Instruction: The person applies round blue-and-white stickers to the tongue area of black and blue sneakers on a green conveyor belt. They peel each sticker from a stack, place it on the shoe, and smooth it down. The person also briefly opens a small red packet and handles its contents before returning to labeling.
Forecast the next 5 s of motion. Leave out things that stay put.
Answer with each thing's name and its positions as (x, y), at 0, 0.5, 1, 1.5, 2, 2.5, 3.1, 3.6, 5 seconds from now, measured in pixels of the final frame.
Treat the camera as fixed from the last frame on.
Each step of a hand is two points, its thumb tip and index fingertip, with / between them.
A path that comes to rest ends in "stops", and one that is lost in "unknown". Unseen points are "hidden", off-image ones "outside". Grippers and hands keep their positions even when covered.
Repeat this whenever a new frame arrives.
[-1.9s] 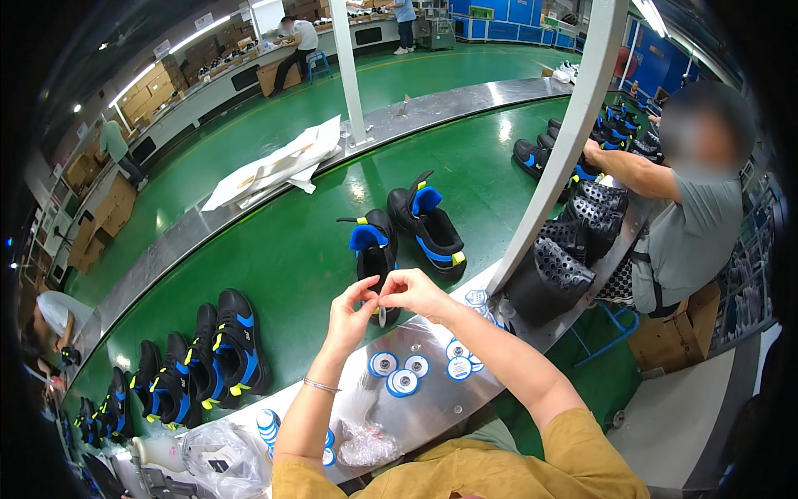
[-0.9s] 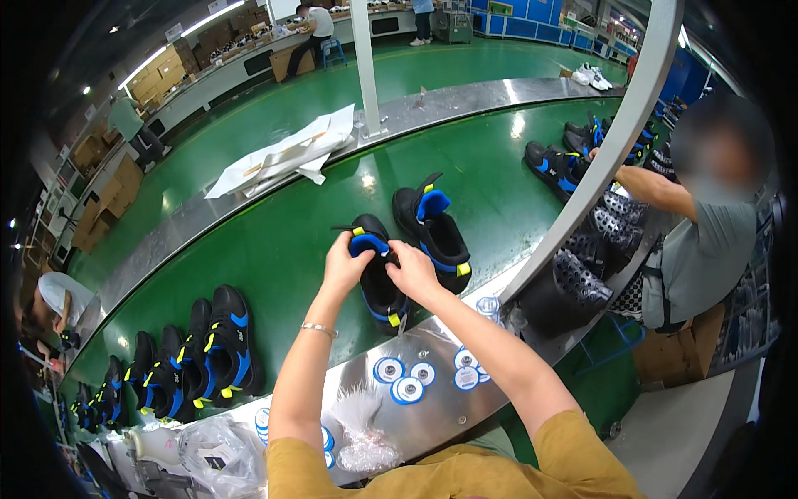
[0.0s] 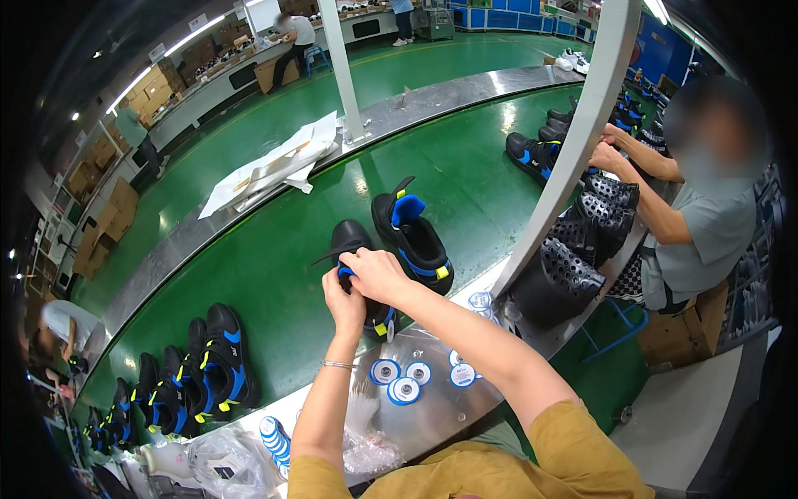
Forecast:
black and blue sneaker: (362, 277) (365, 266) (368, 269) (363, 274) (348, 282) (341, 285) (325, 295) (295, 314) (295, 314)
black and blue sneaker: (413, 240) (413, 240) (413, 240) (413, 240) (413, 240) (413, 240) (387, 250) (380, 264) (381, 277)
left hand: (352, 283)/(341, 267) (358, 286)/(346, 267) (372, 295)/(358, 263) (371, 310)/(363, 280) (372, 315)/(340, 281) (368, 317)/(353, 285) (317, 287)/(308, 271) (364, 265)/(353, 242) (364, 280)/(366, 264)
right hand: (359, 275)/(347, 260) (374, 289)/(370, 279) (401, 300)/(388, 281) (393, 276)/(385, 266) (390, 296)/(373, 279) (386, 303)/(368, 285) (388, 299)/(393, 294) (395, 253)/(395, 242) (388, 266)/(376, 262)

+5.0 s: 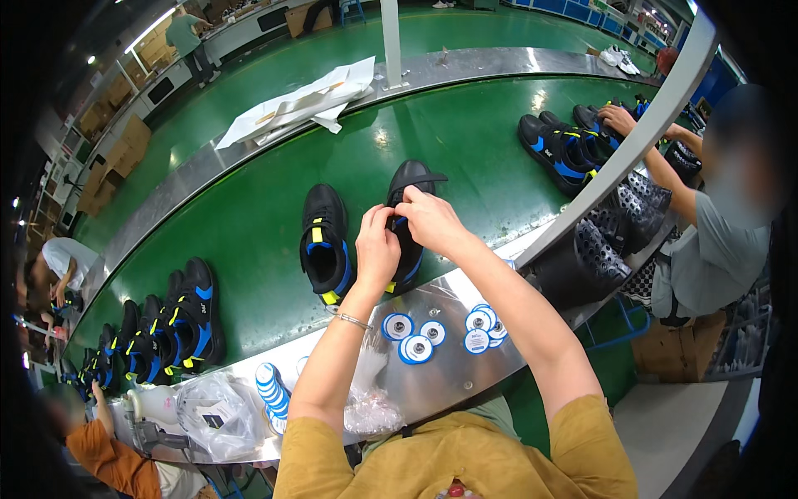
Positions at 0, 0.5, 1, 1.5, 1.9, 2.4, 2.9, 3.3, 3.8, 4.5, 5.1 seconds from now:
black and blue sneaker: (407, 227) (400, 228) (391, 230) (388, 226) (375, 228) (363, 232) (361, 235) (362, 251) (325, 306) stops
round blue-and-white tag: (476, 341) (476, 341) (476, 341) (476, 341) (476, 341) (476, 341) (476, 341) (476, 341) (476, 341) (476, 341) (489, 330)
left hand: (385, 228)/(391, 212) (377, 229)/(377, 212) (368, 235)/(366, 214) (371, 231)/(375, 221) (350, 255)/(354, 242) (336, 262)/(337, 248) (329, 257)/(332, 241) (338, 237)/(334, 222) (401, 330)/(401, 322) (462, 353)/(466, 336) (394, 331)/(395, 323)
right hand: (413, 217)/(401, 212) (404, 217)/(402, 202) (391, 238)/(380, 219) (422, 201)/(426, 194) (397, 208)/(392, 207) (381, 249)/(382, 249) (397, 256)/(401, 262) (453, 277)/(451, 276) (481, 281)/(481, 281) (495, 301)/(493, 303) (485, 291)/(480, 292)

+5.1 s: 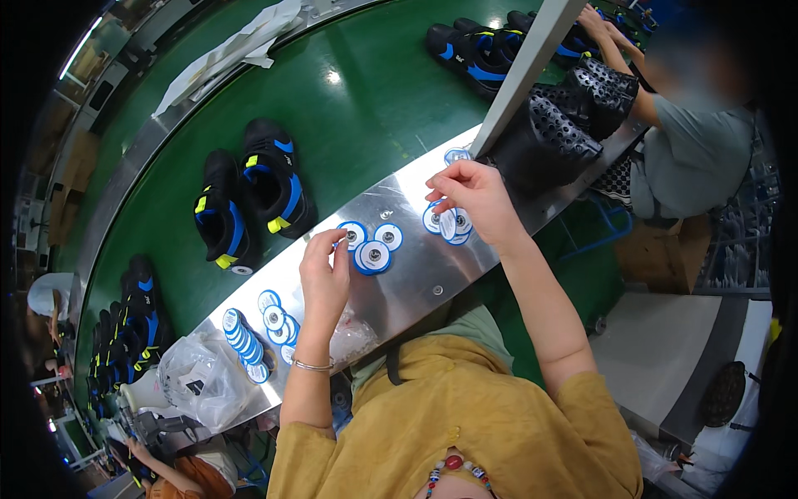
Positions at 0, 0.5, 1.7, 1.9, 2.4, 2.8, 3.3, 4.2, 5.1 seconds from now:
bundle of clear plastic tag fasteners: (350, 332) (350, 332) (330, 323) (318, 322) (301, 329) (398, 307) (410, 278) (408, 286) (408, 286)
round blue-and-white tag: hidden hidden hidden hidden hidden (333, 247) (333, 247) (337, 244) (344, 231)
left hand: (346, 243)/(345, 235) (300, 275)/(288, 263) (314, 317)/(285, 289) (306, 313)/(268, 288) (287, 321)/(248, 300) (380, 295)/(356, 255) (396, 268)/(367, 242) (340, 242)/(326, 244) (345, 223)/(348, 225)
right hand: (435, 181)/(430, 183) (456, 169)/(460, 160) (340, 189)/(337, 193) (405, 192)/(409, 201) (348, 257)/(368, 245) (414, 194)/(419, 186) (466, 179)/(450, 170) (415, 217)/(401, 212) (360, 221)/(368, 222)

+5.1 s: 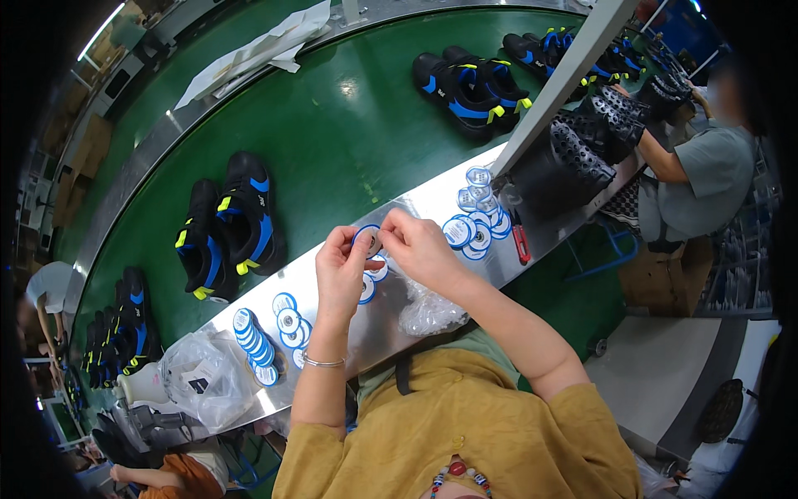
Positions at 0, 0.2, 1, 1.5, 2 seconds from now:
round blue-and-white tag: (368, 241) (378, 234) (375, 268) (398, 260) (402, 258)
left hand: (368, 232)/(370, 235) (375, 233)/(380, 234) (375, 242)/(377, 241) (270, 300)/(259, 290) (266, 332)/(249, 317)
right hand: (383, 232)/(390, 233) (390, 227)/(396, 229) (383, 256)/(381, 253) (400, 252)/(403, 256) (406, 248)/(408, 252)

